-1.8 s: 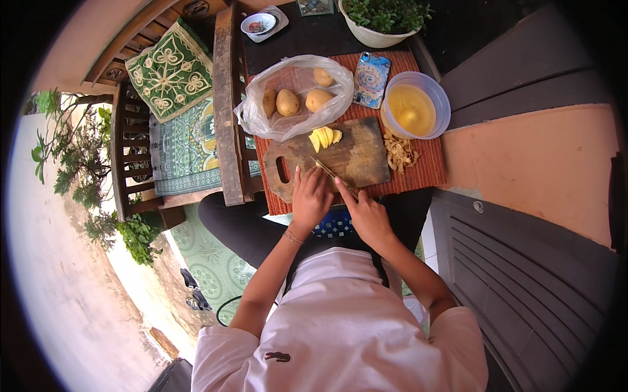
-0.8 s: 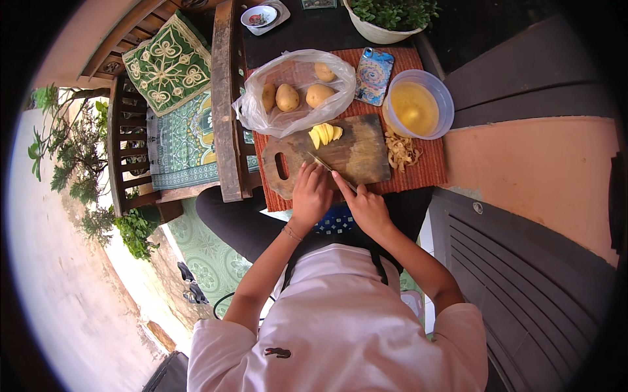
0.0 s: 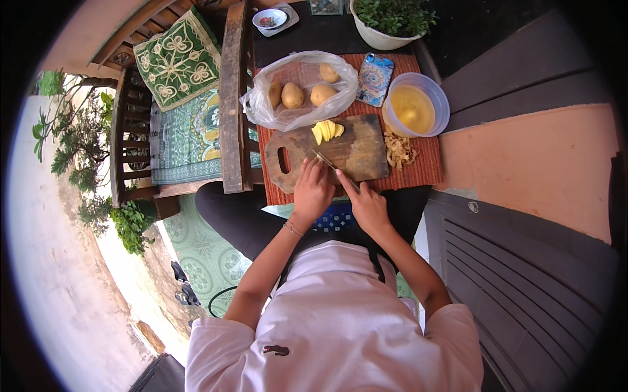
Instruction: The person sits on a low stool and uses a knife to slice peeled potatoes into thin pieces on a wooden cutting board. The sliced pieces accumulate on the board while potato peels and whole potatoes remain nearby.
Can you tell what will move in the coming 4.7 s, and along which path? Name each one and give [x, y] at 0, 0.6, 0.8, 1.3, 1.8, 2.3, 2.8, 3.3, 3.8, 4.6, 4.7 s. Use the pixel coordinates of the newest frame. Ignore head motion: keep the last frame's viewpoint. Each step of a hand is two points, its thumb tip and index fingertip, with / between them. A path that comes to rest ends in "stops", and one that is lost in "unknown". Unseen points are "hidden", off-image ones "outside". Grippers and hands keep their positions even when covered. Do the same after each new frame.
right hand: [357, 196]/[339, 171] [357, 195]/[344, 168] [355, 193]/[345, 167] [357, 191]/[349, 164] [356, 197]/[341, 171] [356, 198]/[339, 171] [358, 197]/[338, 171] [350, 191]/[334, 165] [353, 188]/[335, 164] [348, 188]/[360, 191] [349, 187]/[361, 192]

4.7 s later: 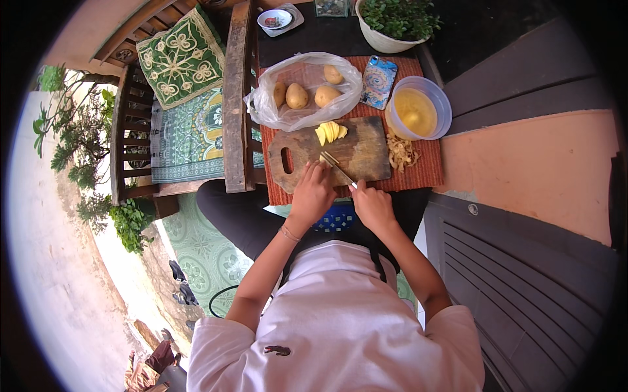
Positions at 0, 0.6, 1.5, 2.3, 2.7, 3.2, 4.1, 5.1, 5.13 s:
left hand: [330, 189]/[329, 166] [330, 189]/[329, 168] [328, 191]/[328, 174] [328, 189]/[329, 169] [299, 168]/[295, 148] [331, 194]/[324, 167] [331, 195]/[326, 172] stops
right hand: [351, 188]/[363, 193] [345, 188]/[357, 193] [339, 181]/[350, 185] [349, 187]/[360, 192] [349, 187]/[359, 190] [349, 186]/[359, 190] [344, 190]/[354, 195] [340, 187]/[351, 190] [340, 186]/[352, 189]

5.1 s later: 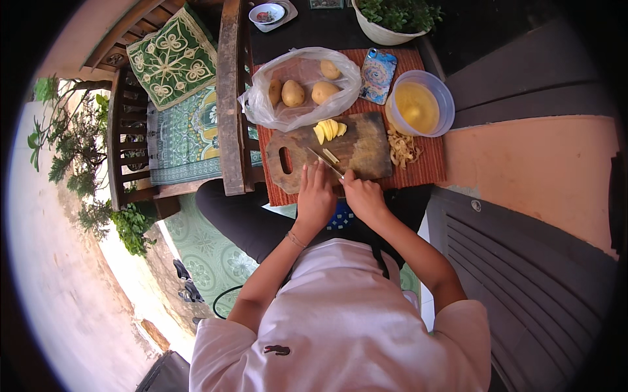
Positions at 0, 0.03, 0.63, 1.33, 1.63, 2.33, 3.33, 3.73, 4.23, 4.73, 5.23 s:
small kitchen knife: [336, 171] [335, 170] [353, 166] [341, 168] [340, 170] [337, 170] [336, 169] [337, 169] [338, 169] [343, 167] [338, 170]
right hand: [341, 181]/[352, 184] [341, 180]/[352, 183] [355, 177]/[363, 181] [346, 179]/[358, 183] stops

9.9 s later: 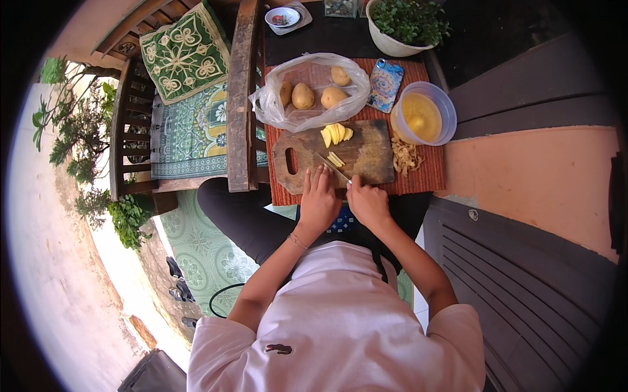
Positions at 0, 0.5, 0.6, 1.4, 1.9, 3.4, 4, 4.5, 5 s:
small kitchen knife: [342, 175] [345, 174] [343, 176] [339, 179] [337, 178] [341, 178] [339, 177] [341, 172] [355, 164]
right hand: [349, 186]/[358, 187] [350, 186]/[359, 187] [348, 187]/[358, 189] [344, 190]/[355, 192] [342, 188]/[353, 190] [344, 188]/[356, 191] [342, 189]/[353, 190] [345, 182]/[356, 183] [360, 174]/[368, 172]

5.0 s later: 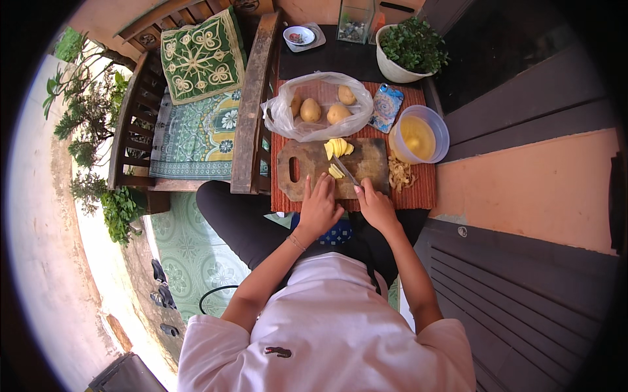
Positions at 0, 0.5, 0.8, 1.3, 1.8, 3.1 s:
small kitchen knife: [352, 178] [367, 179] [368, 180] [365, 182] [377, 184] [385, 189]
left hand: [339, 207]/[331, 179] [328, 181]/[338, 166] [331, 177]/[338, 170] [330, 179]/[332, 176] [327, 182]/[330, 174] [417, 140]/[416, 140]
right hand: [357, 188]/[364, 188] [374, 182]/[378, 184] [372, 180]/[373, 183] [369, 180]/[370, 182] [384, 184]/[385, 186] [389, 185]/[389, 173]

